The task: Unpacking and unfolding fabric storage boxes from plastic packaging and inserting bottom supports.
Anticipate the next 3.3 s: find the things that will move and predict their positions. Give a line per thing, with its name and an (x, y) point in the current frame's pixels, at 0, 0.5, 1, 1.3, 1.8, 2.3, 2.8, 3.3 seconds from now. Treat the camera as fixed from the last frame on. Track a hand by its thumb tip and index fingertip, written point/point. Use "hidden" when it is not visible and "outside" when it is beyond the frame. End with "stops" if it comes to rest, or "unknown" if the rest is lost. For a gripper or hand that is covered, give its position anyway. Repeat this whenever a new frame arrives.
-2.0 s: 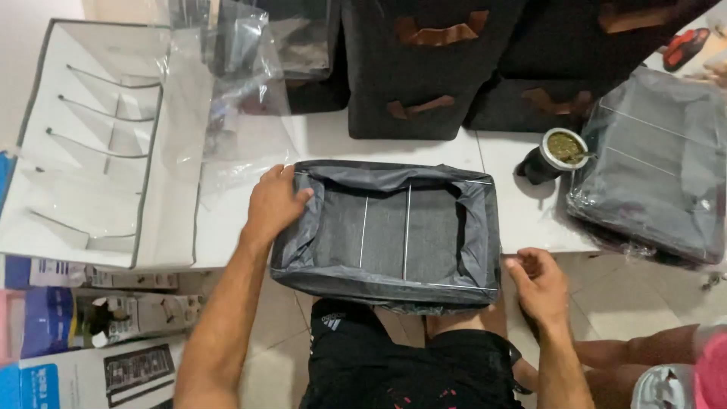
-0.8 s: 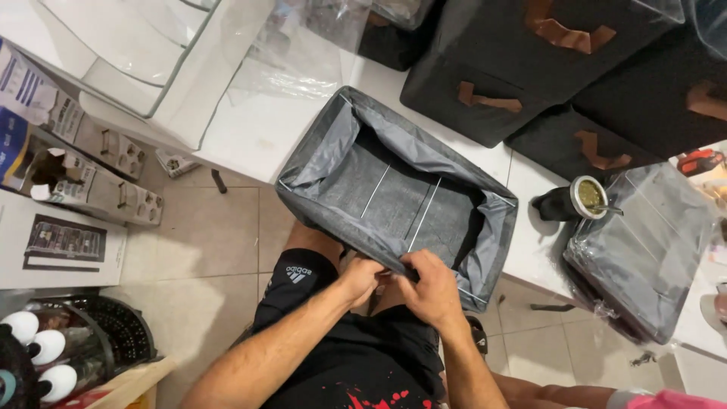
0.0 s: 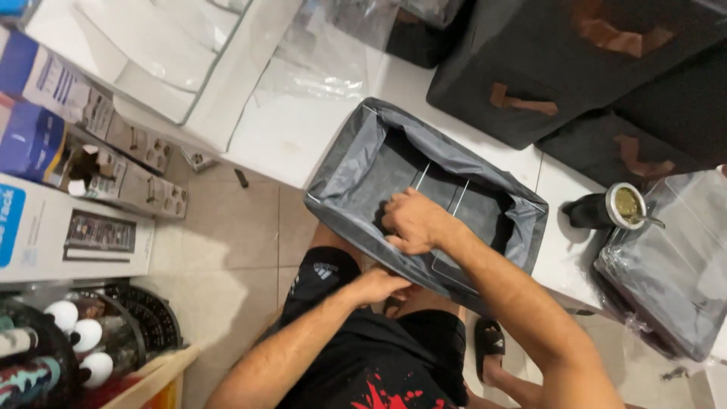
collapsed gray fabric storage box: (426, 207) (428, 211) (437, 208) (434, 204) (429, 210) (429, 229) (426, 223) (455, 226)
clear plastic packaging bag: (329, 48) (329, 48) (329, 48) (329, 48) (329, 48) (329, 48) outside (427, 220)
left hand: (419, 280)/(413, 276) (420, 273)/(413, 280) (404, 267)/(416, 238) (382, 257)/(411, 234) (380, 218)/(373, 165) (318, 57)/(303, 20) outside (420, 269)/(409, 259)
right hand: (384, 242)/(399, 235) (387, 243)/(396, 238) (443, 295)/(458, 265) (434, 291)/(450, 259) (514, 284)/(544, 276) (500, 296)/(493, 288) (507, 282)/(495, 278) (473, 265)/(519, 222)

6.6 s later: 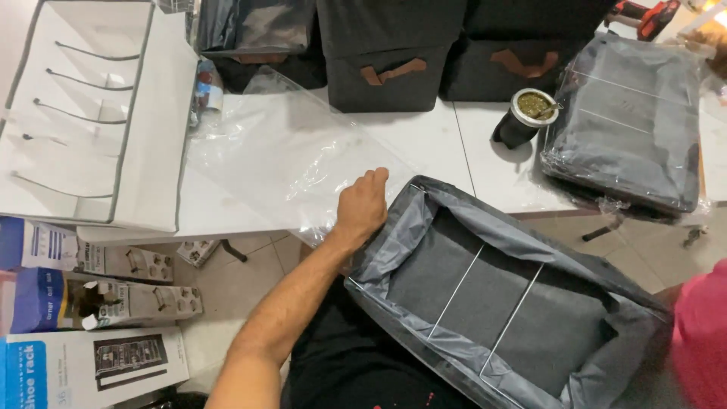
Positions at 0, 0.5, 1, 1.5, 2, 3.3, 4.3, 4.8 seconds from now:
collapsed gray fabric storage box: hidden hidden (477, 288) (455, 274) (433, 265) (375, 268) (371, 265) (371, 262)
clear plastic packaging bag: (293, 161) (302, 159) (306, 152) (292, 151) (296, 145) (296, 126) (303, 124) (301, 121)
left hand: (377, 195)/(381, 187) (373, 206)/(373, 203) (371, 213)/(376, 202) (321, 239)/(306, 228) (324, 232)/(313, 215) (301, 155)/(300, 164) (289, 170)/(292, 164) (303, 168)/(294, 166)

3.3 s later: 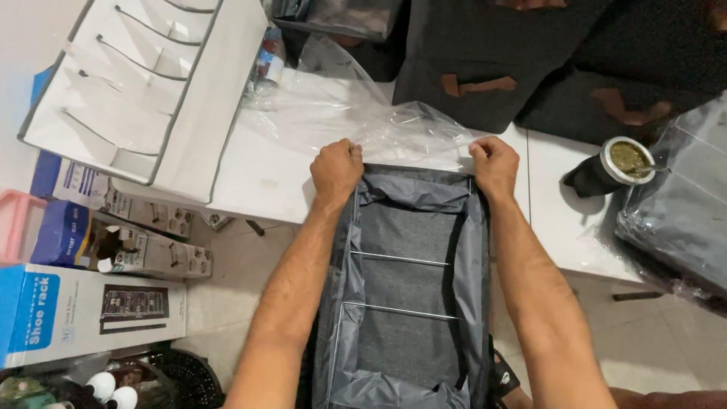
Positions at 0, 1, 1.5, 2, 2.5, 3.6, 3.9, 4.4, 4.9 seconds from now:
clear plastic packaging bag: (358, 117) (365, 116) (364, 113) (368, 114) (372, 114) (371, 113) (372, 112) (363, 112) (360, 113)
left hand: (357, 150)/(353, 158) (340, 163)/(345, 157) (354, 164)/(346, 160) (346, 164)/(346, 162) (343, 163)/(348, 160) (355, 154)/(357, 153) (359, 168)/(359, 166) (342, 164)/(343, 157) (331, 161)/(342, 158)
right hand: (473, 146)/(474, 143) (489, 177)/(493, 172) (485, 179)/(494, 165) (485, 177)/(490, 169) (489, 177)/(493, 168) (487, 168)/(486, 166) (480, 173)/(480, 169) (479, 175)/(482, 170) (476, 175)/(475, 173)

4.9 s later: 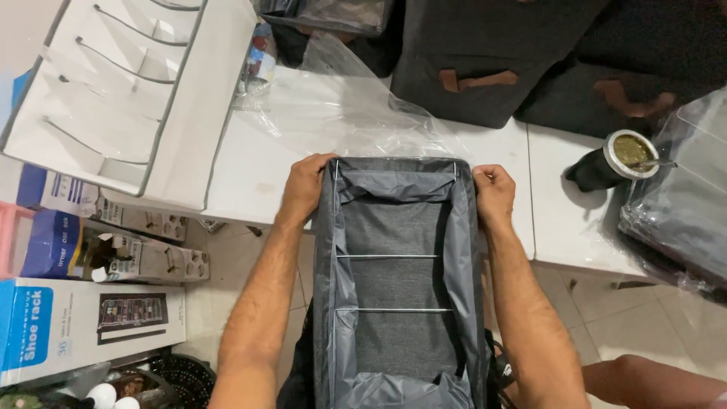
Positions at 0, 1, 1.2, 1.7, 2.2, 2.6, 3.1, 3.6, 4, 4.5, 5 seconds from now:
collapsed gray fabric storage box: (398, 283) (398, 283) (399, 283) (399, 288) (397, 292) (392, 299) (394, 312) (398, 309) (392, 309) (400, 302) (471, 266)
clear plastic packaging bag: (358, 111) (350, 110) (351, 109) (353, 115) (362, 132) (384, 178) (389, 240) (394, 254) (391, 286) (395, 279) (445, 253)
left hand: (330, 162)/(341, 159) (339, 166)/(339, 155) (340, 168)/(338, 162) (331, 180)/(330, 184) (326, 218)/(326, 224) (316, 280)/(317, 292) (300, 332)/(302, 320) (342, 274)/(335, 272) (333, 340)/(331, 325) (344, 355)/(349, 337) outside
right hand: (477, 171)/(476, 169) (472, 174)/(467, 172) (473, 175)/(469, 173) (474, 187)/(472, 184) (476, 223)/(473, 221) (471, 279)/(468, 284) (505, 318)/(499, 312) (459, 273)/(457, 281) (467, 338)/(469, 352) (527, 400)/(493, 365) (584, 327)/(594, 296)

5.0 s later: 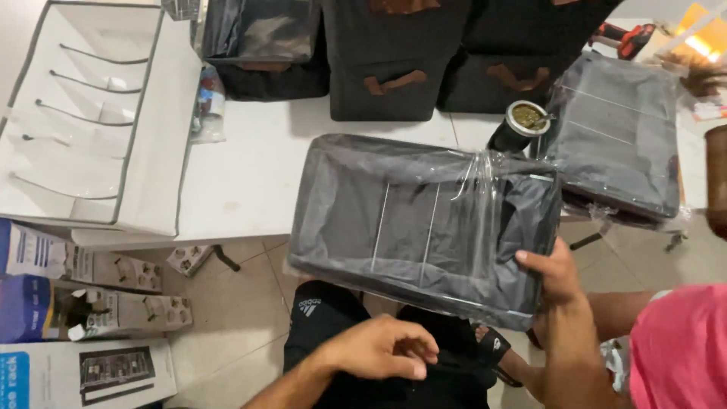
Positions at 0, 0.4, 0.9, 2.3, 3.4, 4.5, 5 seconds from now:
collapsed gray fabric storage box: (423, 229) (426, 235) (395, 241) (376, 261) (366, 283) (376, 296) (340, 316)
clear plastic packaging bag: (400, 225) (408, 247) (389, 266) (377, 270) (366, 278) (376, 287) (341, 300)
left hand: (425, 361)/(434, 351) (378, 170)/(381, 160) (314, 186)/(317, 162) (358, 226)/(325, 219) (354, 184)/(353, 190) (227, 249)/(214, 221) (157, 263)/(131, 264)
right hand: (518, 255)/(524, 231) (523, 177)/(514, 158) (422, 172)/(400, 161) (412, 214)/(413, 163) (516, 233)/(526, 230) (520, 195)/(569, 199) (533, 240)/(539, 216)

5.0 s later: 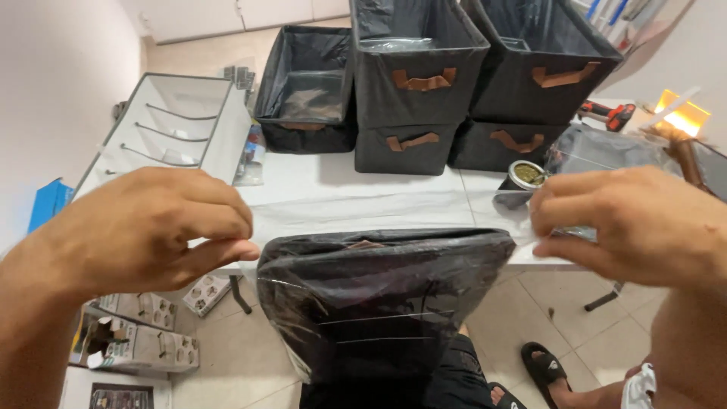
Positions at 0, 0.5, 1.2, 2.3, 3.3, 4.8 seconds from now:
collapsed gray fabric storage box: (384, 307) (366, 282) (391, 297) (416, 272) (416, 269) (408, 193)
clear plastic packaging bag: (384, 295) (366, 274) (391, 291) (416, 269) (416, 267) (408, 193)
left hand: (254, 250)/(233, 252) (255, 252)/(228, 247) (303, 250)/(310, 223) (339, 178)/(348, 185) (362, 203)/(371, 197) (258, 253)/(278, 245)
right hand: (539, 256)/(543, 238) (487, 195)/(480, 134) (506, 240)/(494, 177) (493, 185)/(491, 192) (404, 199)/(425, 168) (540, 125)/(538, 127)

